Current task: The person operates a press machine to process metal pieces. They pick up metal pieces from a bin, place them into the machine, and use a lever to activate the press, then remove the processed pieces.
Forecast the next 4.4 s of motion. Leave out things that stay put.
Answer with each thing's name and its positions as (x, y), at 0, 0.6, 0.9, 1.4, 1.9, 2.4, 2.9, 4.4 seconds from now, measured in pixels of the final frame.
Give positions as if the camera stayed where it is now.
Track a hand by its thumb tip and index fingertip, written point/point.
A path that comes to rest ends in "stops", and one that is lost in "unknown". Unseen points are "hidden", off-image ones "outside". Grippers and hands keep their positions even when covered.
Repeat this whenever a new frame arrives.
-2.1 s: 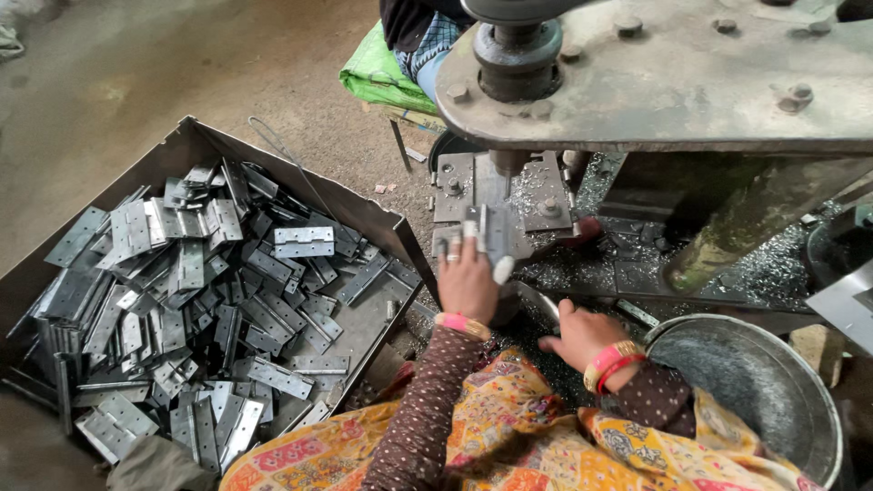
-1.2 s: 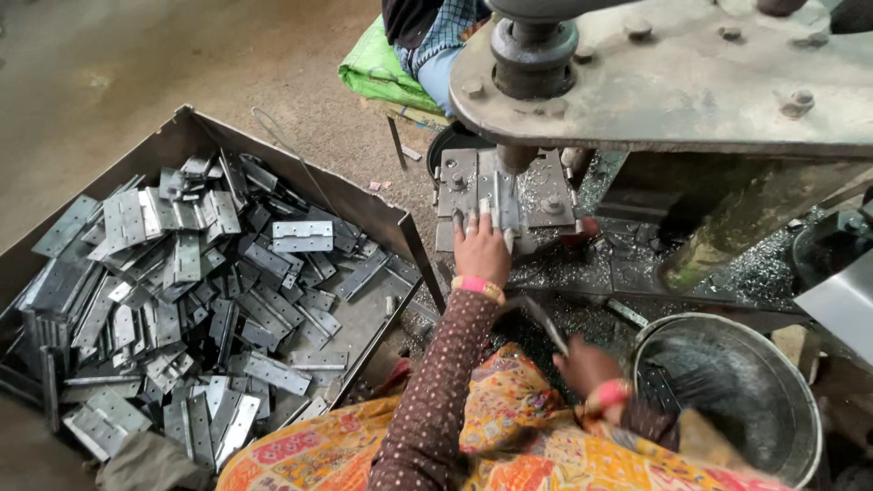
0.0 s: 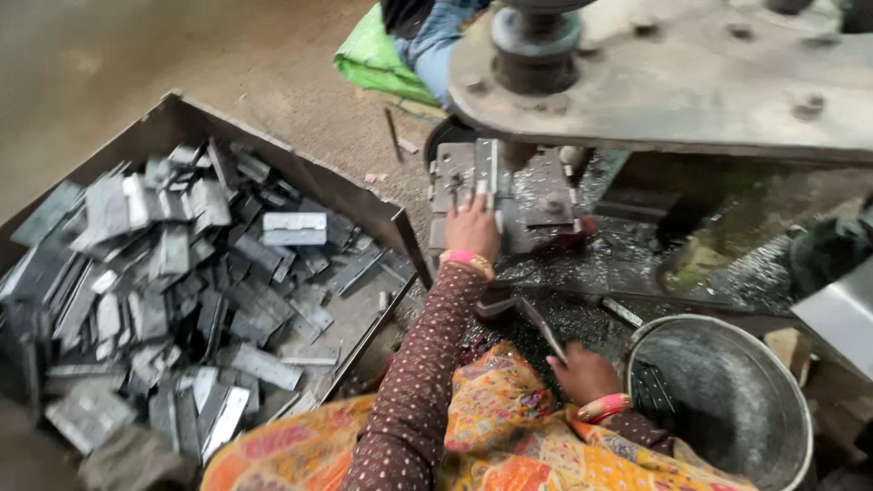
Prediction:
steel butt hinge: (266, 367) (266, 367) (234, 310) (326, 227) (509, 247) (507, 219) (506, 221) (505, 173)
bent metal press lever: (543, 329) (569, 305) (579, 311) (556, 324) (546, 309) (553, 320) (554, 328) (555, 303)
left hand: (490, 222)/(491, 206) (281, 313)/(240, 316) (288, 310)/(256, 311) (357, 247)/(337, 223) (513, 290)/(498, 279) (515, 244)/(499, 244) (505, 249)/(500, 242) (502, 221)/(498, 223)
right hand: (550, 358)/(573, 359) (577, 348)/(604, 338) (585, 351)/(613, 341) (558, 354)/(583, 348) (552, 350)/(578, 336) (559, 354)/(582, 347) (560, 359)/(582, 355) (556, 339)/(584, 330)

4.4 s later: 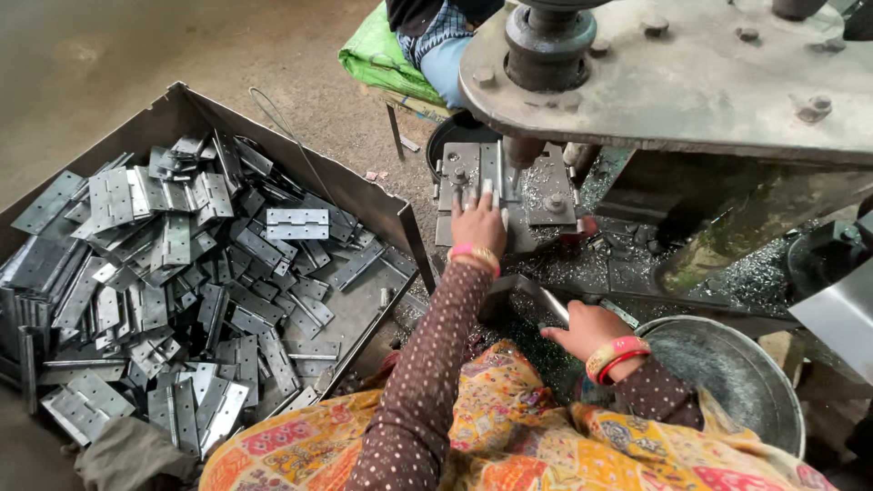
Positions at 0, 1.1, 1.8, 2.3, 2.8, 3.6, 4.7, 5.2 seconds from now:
steel butt hinge: (499, 172) (499, 221) (500, 202) (497, 195) (503, 188) (494, 172) stops
steel butt hinge: hidden hidden hidden hidden hidden hidden (341, 262) (491, 242)
bent metal press lever: (548, 301) (544, 304) (542, 305) (548, 302) (549, 302) (542, 337) (556, 326) (552, 328)
left hand: (497, 220)/(494, 221) (491, 225)/(486, 209) (507, 247)/(493, 232) (496, 236)/(491, 228) (510, 228)/(498, 231) (497, 218)/(495, 213) (324, 260)/(321, 251) (477, 259)/(462, 229)
right hand: (548, 337)/(576, 329) (545, 311)/(577, 286) (545, 338)/(566, 327) (552, 332)/(574, 322) (550, 338)/(575, 329) (551, 358)/(574, 362) (564, 362)/(588, 356) (556, 363)/(580, 355)

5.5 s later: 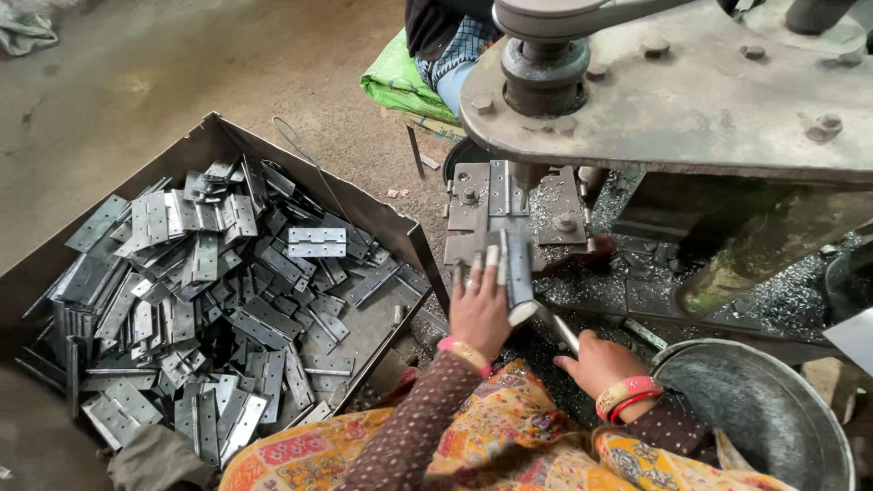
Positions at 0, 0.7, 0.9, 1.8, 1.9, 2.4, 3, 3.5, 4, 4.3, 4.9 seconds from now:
steel butt hinge: (507, 188) (509, 170) (512, 169) (509, 156) hidden hidden hidden hidden hidden hidden hidden
steel butt hinge: (509, 266) (517, 226) (520, 224) (515, 208) (518, 216) (513, 206) (517, 192) (510, 178) (518, 263) (485, 216) (493, 223)
left hand: (505, 296)/(497, 265) (522, 250)/(508, 245) (517, 251)/(508, 244) (515, 251)/(508, 251) (518, 252)/(510, 248) (515, 243)/(506, 243) (518, 241)/(511, 244) (512, 221)/(504, 223) (506, 280)/(509, 263) (511, 233)/(507, 220) (496, 243)/(474, 221)
right hand: (559, 361)/(588, 354) (568, 352)/(591, 345) (569, 360)/(593, 356) (567, 348)/(591, 342) (566, 344)/(593, 340) (564, 366)/(591, 360) (564, 360)/(591, 354) (560, 362)/(586, 359) (551, 326)/(582, 308) (548, 329)/(579, 313) (553, 358)/(582, 339)

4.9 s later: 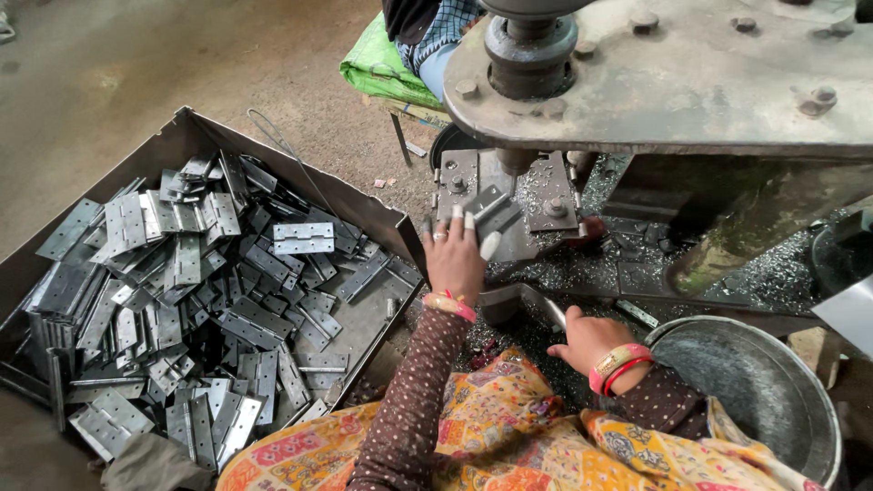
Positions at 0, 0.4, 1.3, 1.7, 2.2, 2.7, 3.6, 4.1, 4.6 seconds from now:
steel butt hinge: (484, 215) (502, 213) (500, 213) (498, 199) (499, 187) (500, 164) (502, 179) stops
steel butt hinge: (293, 375) (293, 375) (293, 375) (293, 375) (293, 375) (293, 375) (309, 351) (322, 343) (380, 257)
bent metal press lever: (548, 308) (554, 312) (554, 320) (556, 330) (556, 334) (560, 325) (582, 308) (575, 314) (562, 335)
left hand: (489, 236)/(465, 215) (510, 243)/(495, 223) (499, 249)/(494, 240) (507, 229)/(495, 223) (508, 228)/(502, 228) (505, 215)/(500, 212) (318, 344)/(310, 340) (334, 350)/(325, 341) (385, 283)/(373, 257)
right hand: (551, 349)/(580, 329) (559, 346)/(583, 331) (560, 354)/(584, 343) (560, 354)/(584, 349) (559, 361)/(583, 357) (565, 354)/(591, 354) (592, 347)/(624, 346) (583, 352)/(610, 349) (570, 367)/(595, 363)

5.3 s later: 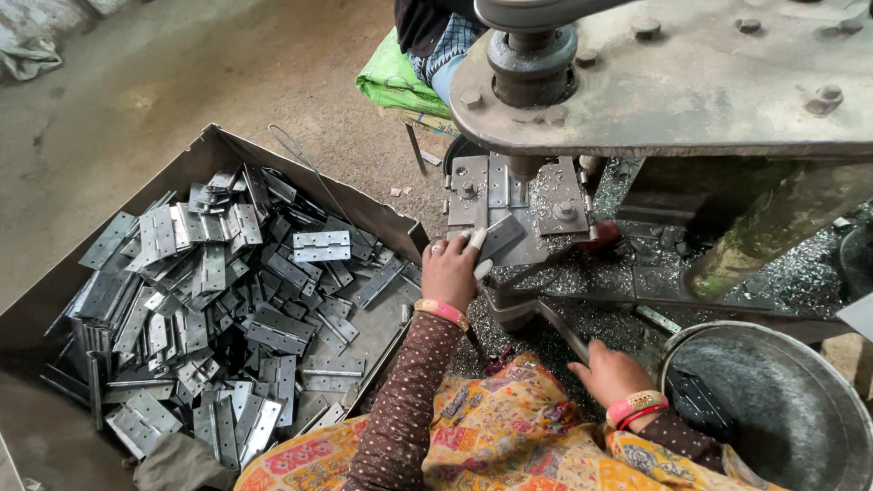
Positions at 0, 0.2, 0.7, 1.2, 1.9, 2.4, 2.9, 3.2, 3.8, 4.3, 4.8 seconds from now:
steel butt hinge: (507, 181) (507, 181) (507, 181) (507, 181) (507, 181) (511, 161) (513, 142) hidden hidden hidden hidden
steel butt hinge: (495, 239) (493, 235) (481, 221) (478, 214) (517, 249) (515, 215) (516, 193) (513, 208) (513, 190) (513, 178) (533, 268)
bent metal press lever: (562, 329) (562, 328) (561, 327) (563, 327) (571, 321) (568, 328) (578, 307) (573, 326) (573, 319) (571, 331) (571, 317)
left hand: (479, 264)/(477, 234) (463, 258)/(470, 242) (470, 253)/(468, 220) (471, 254)/(463, 230) (528, 285)/(510, 255) (520, 257)/(511, 244) (524, 230)/(512, 217) (524, 238)/(513, 228) (518, 235)/(516, 226) (510, 222)/(508, 223) (519, 287)/(520, 268)
right hand: (572, 365)/(597, 359) (573, 365)/(597, 361) (572, 363)/(597, 358) (573, 361)/(597, 357) (575, 356)/(601, 349) (580, 363)/(606, 362) (584, 343)/(609, 340) (579, 358)/(607, 350) (576, 358)/(605, 347) (572, 356)/(601, 353) (561, 320)/(596, 292)

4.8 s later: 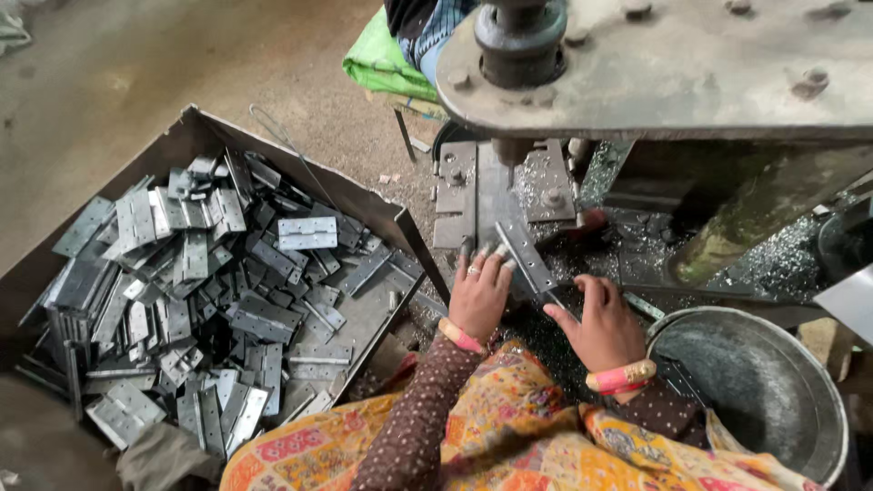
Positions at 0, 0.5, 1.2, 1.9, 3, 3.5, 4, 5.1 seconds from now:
steel butt hinge: (520, 255) (481, 214) (498, 209) (500, 176) (496, 163) (483, 177) stops
bent metal press lever: (558, 304) (555, 302) (550, 316) (560, 293) (557, 293) (552, 310) (563, 283) (563, 283)
left hand: (506, 275)/(508, 256) (492, 244)/(475, 220) (500, 243)/(493, 231) (507, 226)/(501, 220) (503, 205)/(496, 209) (492, 247)/(486, 242) (309, 325)/(307, 321) (283, 298)/(272, 291)
right hand: (548, 307)/(583, 280) (549, 317)/(579, 291) (560, 347)/(583, 340) (562, 331)/(588, 320) (561, 327)/(588, 320) (562, 341)/(584, 337) (594, 329)/(588, 305) outside/(811, 470)

